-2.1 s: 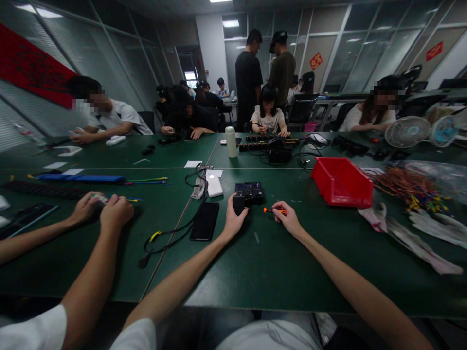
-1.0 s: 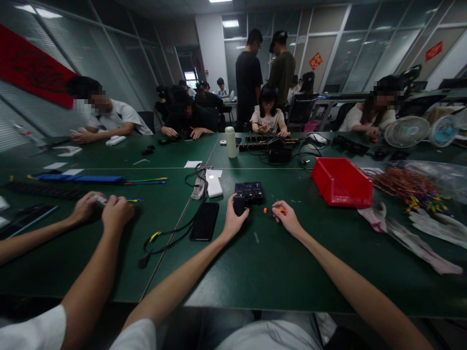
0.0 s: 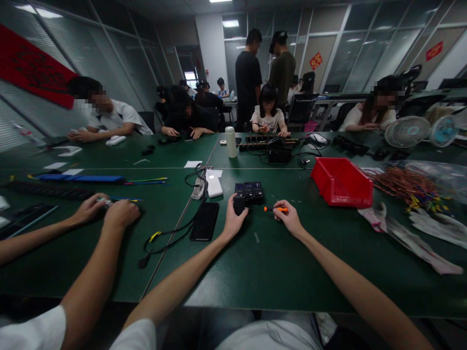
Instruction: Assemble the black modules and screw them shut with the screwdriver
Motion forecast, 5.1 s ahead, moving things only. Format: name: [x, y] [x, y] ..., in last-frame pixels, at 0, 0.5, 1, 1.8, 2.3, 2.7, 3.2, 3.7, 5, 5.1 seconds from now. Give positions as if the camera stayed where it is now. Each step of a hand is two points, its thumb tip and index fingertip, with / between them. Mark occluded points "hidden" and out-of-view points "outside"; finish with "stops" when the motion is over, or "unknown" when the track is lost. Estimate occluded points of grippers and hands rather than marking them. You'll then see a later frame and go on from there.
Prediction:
left hand: [247, 208]/[238, 194] [247, 208]/[238, 194] [248, 208]/[238, 194] [246, 208]/[237, 194] [240, 204]/[231, 195] [242, 205]/[231, 195] [241, 208]/[231, 195] [241, 209]/[232, 195] [239, 202]/[237, 195] [239, 202]/[235, 193]

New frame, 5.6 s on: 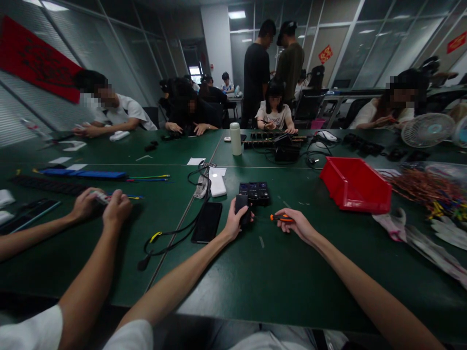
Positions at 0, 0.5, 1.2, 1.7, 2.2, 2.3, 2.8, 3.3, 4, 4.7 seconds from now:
right hand: [285, 211]/[277, 215] [277, 221]/[274, 220] [275, 225]/[272, 222] [277, 225]/[273, 223] [283, 212]/[278, 219] [281, 215]/[280, 222] [281, 222]/[277, 220] [280, 217]/[277, 226] [278, 226]/[274, 222] [278, 221]/[272, 223]

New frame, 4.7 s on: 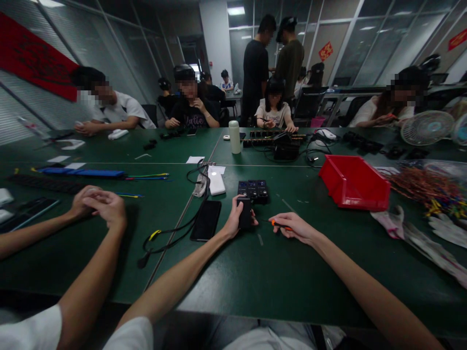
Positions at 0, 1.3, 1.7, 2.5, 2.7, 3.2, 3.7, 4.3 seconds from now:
right hand: [276, 218]/[270, 221] [285, 207]/[276, 212] [277, 217]/[277, 224] [289, 205]/[276, 214] [282, 211]/[279, 220] [279, 220]/[275, 218] [280, 216]/[276, 216] [281, 214]/[280, 219]

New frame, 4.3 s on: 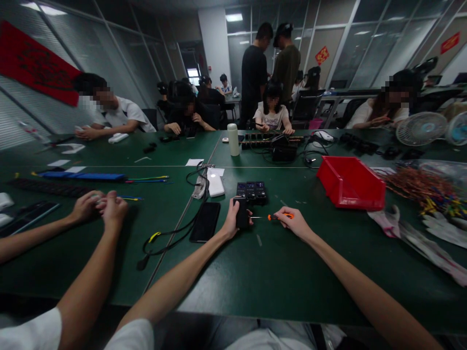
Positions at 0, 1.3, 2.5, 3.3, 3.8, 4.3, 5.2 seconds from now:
left hand: [238, 203]/[242, 200] [236, 201]/[243, 204] [236, 201]/[243, 203] [236, 201]/[242, 201] [247, 209]/[244, 200] [251, 213]/[244, 200] [252, 214]/[243, 200]
right hand: [277, 214]/[277, 219] [276, 218]/[275, 219] [278, 216]/[276, 215] [281, 215]/[279, 212] [281, 212]/[279, 212] [282, 212]/[280, 212] [282, 212]/[284, 207]

